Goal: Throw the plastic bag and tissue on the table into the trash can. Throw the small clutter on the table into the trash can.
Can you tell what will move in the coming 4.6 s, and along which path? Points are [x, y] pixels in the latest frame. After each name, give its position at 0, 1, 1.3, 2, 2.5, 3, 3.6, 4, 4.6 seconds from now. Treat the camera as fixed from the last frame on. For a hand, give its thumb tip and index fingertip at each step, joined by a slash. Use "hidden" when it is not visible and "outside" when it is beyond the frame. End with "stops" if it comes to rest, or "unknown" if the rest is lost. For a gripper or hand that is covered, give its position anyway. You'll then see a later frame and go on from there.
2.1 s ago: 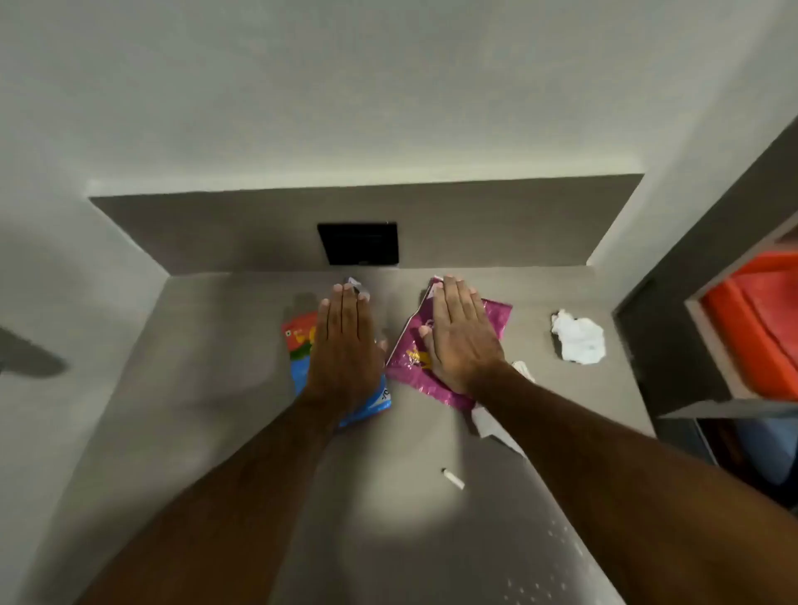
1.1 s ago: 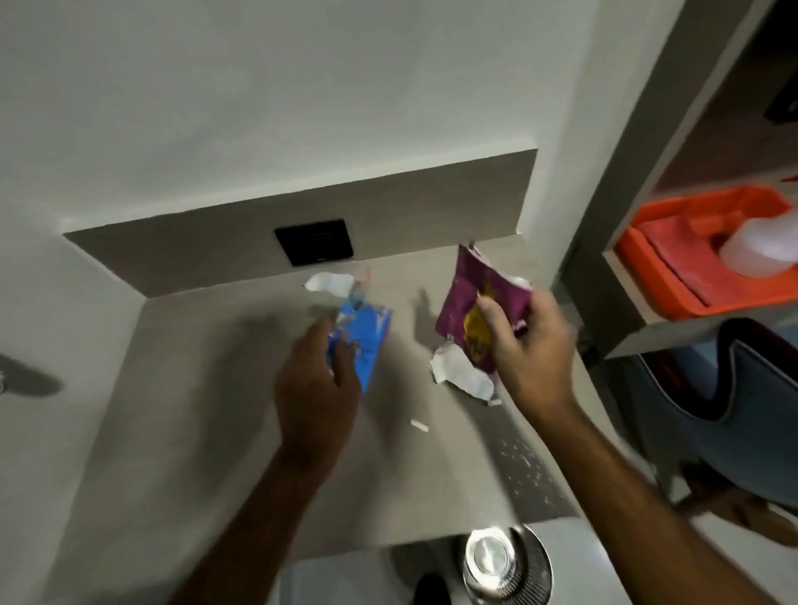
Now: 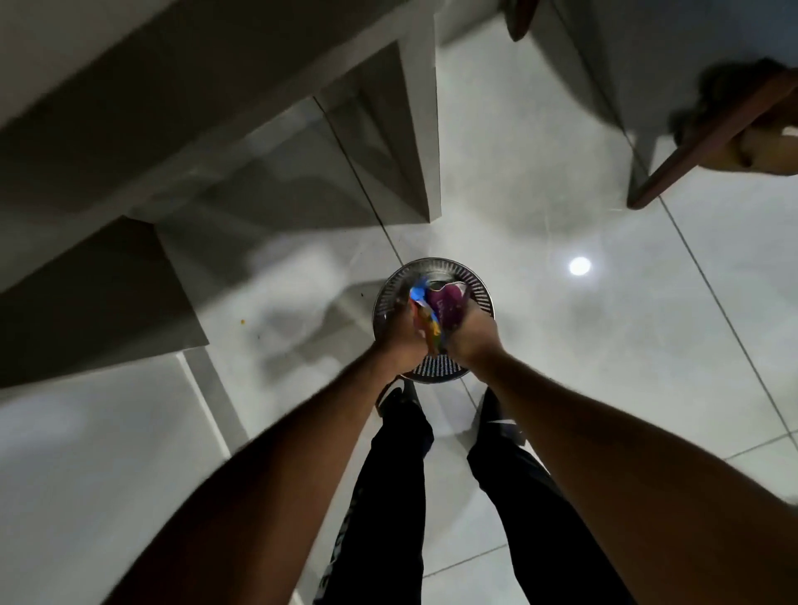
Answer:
long white tissue: hidden outside outside [462, 329] [428, 318] hidden hidden hidden hidden
crumpled white tissue: hidden hidden outside [560, 345] [457, 321] hidden hidden hidden hidden
short white cigarette butt: outside outside outside outside outside outside outside outside [562, 244]
left hand: [417, 334]/[419, 309] outside outside [422, 384]/[476, 314] [429, 341]/[425, 308] [461, 305]/[483, 268] unknown

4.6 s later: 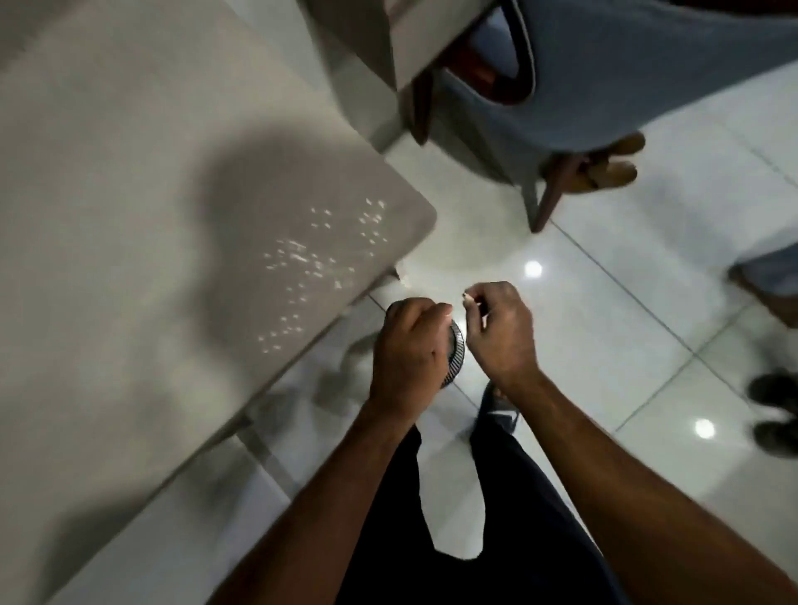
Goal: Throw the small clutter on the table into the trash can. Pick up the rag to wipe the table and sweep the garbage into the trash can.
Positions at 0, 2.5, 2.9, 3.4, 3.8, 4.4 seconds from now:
red-orange rag: hidden hidden outside [527, 219] [487, 344] [491, 357]
metal mesh trash can: [449, 351] [449, 351] [449, 351] [449, 351] [449, 351] [429, 342]
left hand: [437, 321]/[443, 313] [291, 52]/outside [289, 53]/outside [518, 273]/[516, 220] [419, 384]/[394, 363] [414, 390]/[418, 374]

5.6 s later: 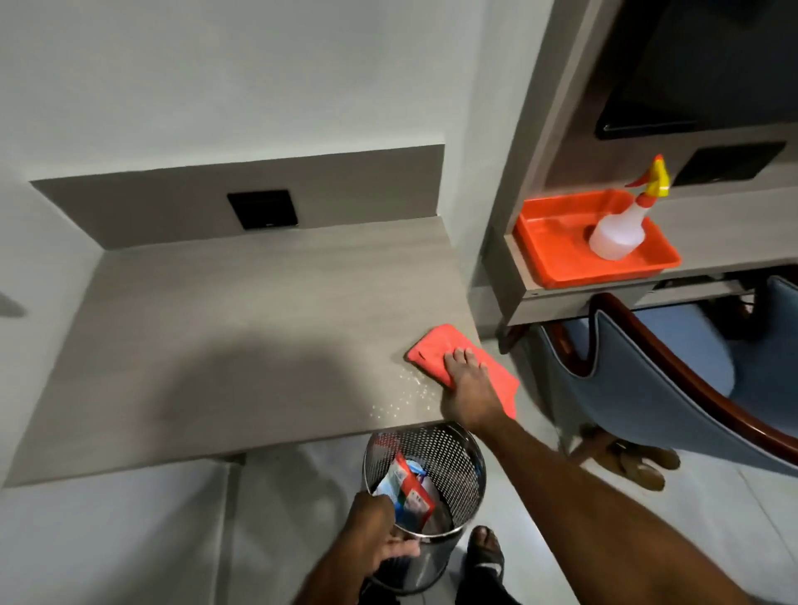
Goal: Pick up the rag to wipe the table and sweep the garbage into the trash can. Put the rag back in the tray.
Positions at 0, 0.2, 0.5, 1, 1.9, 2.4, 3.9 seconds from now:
red-orange rag: [461, 365] [443, 455] [443, 402] [374, 410] [455, 491] [468, 505] [563, 228]
metal mesh trash can: [423, 486] [421, 507] [425, 490] [397, 505] [422, 498] [448, 502] hidden
scattered white crumbs: [407, 399] [387, 402] [387, 402] hidden hidden hidden hidden
left hand: [396, 508]/[407, 503] [405, 512]/[413, 514] [389, 508]/[406, 501] [359, 530]/[360, 534] [404, 539]/[407, 524] [444, 449]/[450, 492] [563, 206]/[555, 187]
right hand: [455, 399]/[449, 357] [447, 496]/[432, 467] [469, 400]/[453, 388] [383, 443]/[349, 408] [460, 509]/[456, 492] [451, 532]/[455, 499] [567, 252]/[569, 255]

